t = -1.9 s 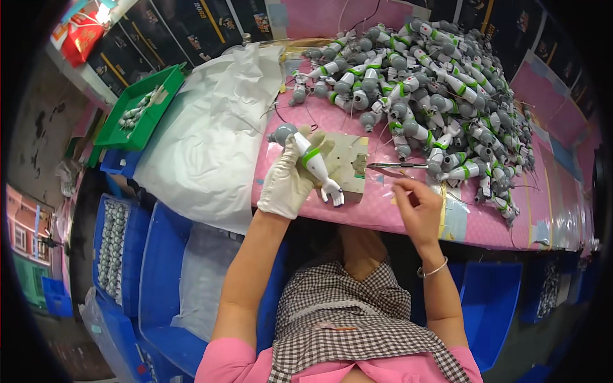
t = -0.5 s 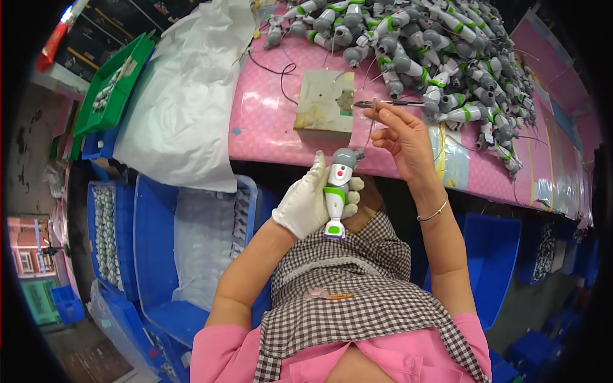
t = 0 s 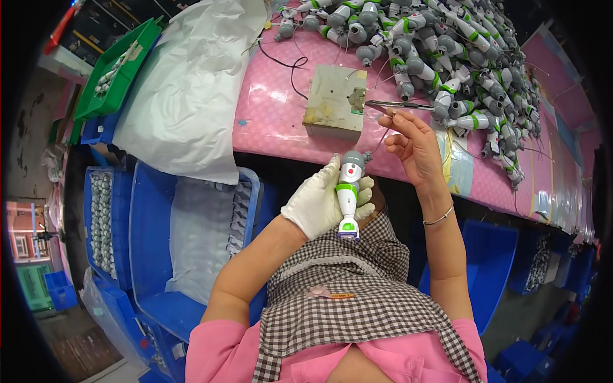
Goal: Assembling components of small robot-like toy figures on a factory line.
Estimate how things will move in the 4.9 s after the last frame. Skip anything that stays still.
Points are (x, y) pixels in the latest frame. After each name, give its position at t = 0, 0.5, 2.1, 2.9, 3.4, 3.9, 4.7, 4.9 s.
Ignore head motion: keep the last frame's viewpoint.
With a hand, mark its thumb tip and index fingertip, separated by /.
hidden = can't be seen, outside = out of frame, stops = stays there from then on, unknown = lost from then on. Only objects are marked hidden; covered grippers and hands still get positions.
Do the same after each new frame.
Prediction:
white, green and grey toy robot arm: (348, 188) (344, 182) (309, 150) (310, 149) (314, 145) (313, 147) (363, 202) (360, 200)
left hand: (332, 156)/(364, 172) (336, 163)/(358, 167) (305, 143)/(321, 128) (311, 149)/(317, 128) (305, 150)/(313, 131) (302, 149)/(317, 133) (347, 191)/(363, 190) (348, 190)/(362, 190)
right hand: (400, 118)/(390, 110) (395, 120)/(385, 114) (345, 195)/(345, 169) (342, 196)/(338, 175) (343, 195)/(338, 177) (340, 197)/(331, 175) (403, 124)/(392, 116) (401, 125)/(389, 120)

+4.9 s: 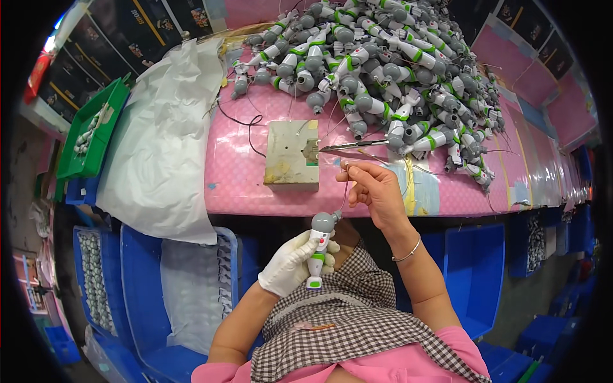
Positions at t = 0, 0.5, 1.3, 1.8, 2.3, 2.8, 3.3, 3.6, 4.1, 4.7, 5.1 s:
white, green and grey toy robot arm: (317, 255) (288, 208) (291, 198) (237, 248) (191, 241) (195, 249) stops
white, green and grey toy robot arm: hidden hidden hidden hidden hidden hidden (358, 64) (326, 141) (313, 166) (305, 225) (307, 240)
left hand: (315, 238)/(331, 234) (309, 197)/(309, 192) (296, 176)/(308, 173) (254, 245)/(252, 227) (206, 254)/(208, 247) (202, 257)/(198, 248) (179, 235)/(167, 229) (296, 147)/(308, 138) (280, 156)/(294, 143) (278, 185)/(321, 185) (315, 219)/(322, 216)
right hand: (356, 167)/(345, 164) (327, 155)/(328, 158) (324, 153)/(327, 163) (314, 170)/(310, 165) (365, 168)/(361, 160) (366, 78)/(361, 70) (367, 67)/(358, 47) (334, 156)/(338, 124) (348, 208)/(336, 177) (349, 145)/(334, 143) (345, 153)/(336, 151)

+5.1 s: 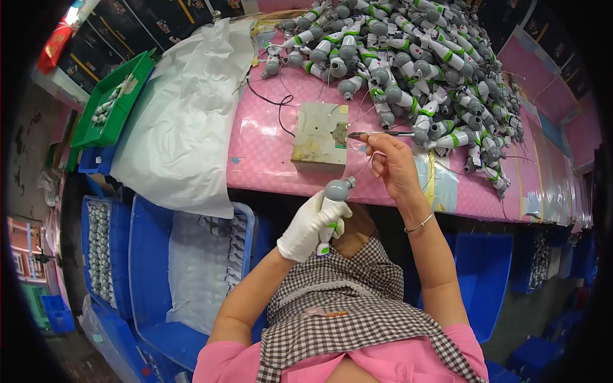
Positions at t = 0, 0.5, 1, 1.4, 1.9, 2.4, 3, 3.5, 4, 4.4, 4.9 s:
white, green and grey toy robot arm: (329, 219) (316, 187) (316, 178) (293, 192) (188, 255) (209, 235) (203, 229) stops
white, green and grey toy robot arm: hidden hidden hidden hidden hidden (465, 90) (345, 138) (315, 162) (315, 206) (287, 194) (309, 190)
left hand: (339, 200)/(345, 199) (325, 168)/(327, 163) (325, 159)/(331, 157) (293, 173)/(304, 170) (204, 255)/(204, 250) (220, 241)/(221, 238) (272, 181)/(277, 170) (280, 131)/(307, 121) (284, 161)/(329, 166) (271, 171)/(291, 157) (327, 189)/(320, 176)
right hand: (373, 140)/(364, 137) (356, 139)/(355, 137) (356, 139)/(360, 141) (369, 136)/(368, 133) (451, 112)/(434, 101) (469, 101)/(479, 90) (348, 161)/(360, 143) (335, 214)/(337, 185) (380, 148)/(367, 151) (408, 153)/(412, 151) (397, 172)/(399, 170)

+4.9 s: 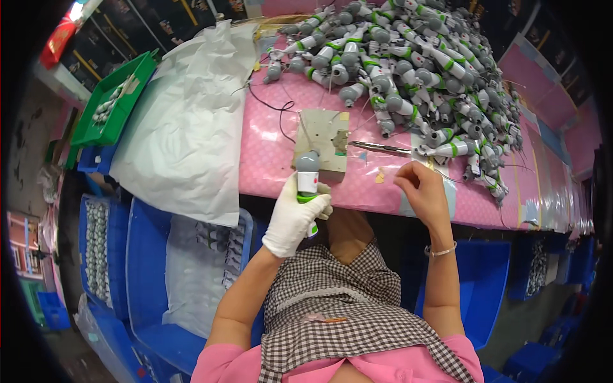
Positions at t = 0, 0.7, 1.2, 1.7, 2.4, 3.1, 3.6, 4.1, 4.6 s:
white, green and grey toy robot arm: (307, 197) (317, 194) (318, 194) (316, 195) (314, 220) (317, 188) (318, 186) (282, 210) (311, 220)
left hand: (326, 197)/(319, 184) (337, 196)/(321, 163) (337, 196)/(320, 163) (336, 199)/(321, 165) (337, 225)/(331, 211) (325, 169)/(327, 168) (322, 162)/(327, 166) (274, 186)/(289, 185) (328, 211)/(331, 212)
right hand: (396, 181)/(398, 178) (340, 192)/(335, 183) (343, 188)/(336, 177) (341, 192)/(333, 182) (371, 166)/(369, 157) (351, 147)/(348, 154) (351, 146)/(351, 156) (394, 120)/(387, 123) (365, 149)/(354, 152)

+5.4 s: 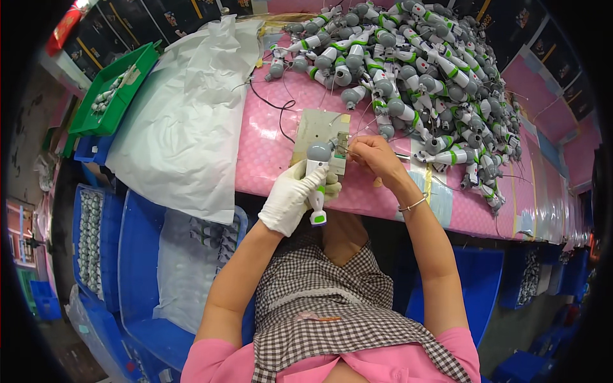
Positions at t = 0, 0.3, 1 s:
white, green and grey toy robot arm: (317, 187) (320, 186) (193, 292)
left hand: (322, 165)/(329, 167) (327, 163)/(332, 163) (202, 288)/(199, 281)
right hand: (352, 148)/(351, 158) (356, 148)/(354, 159) (428, 112)/(429, 93)

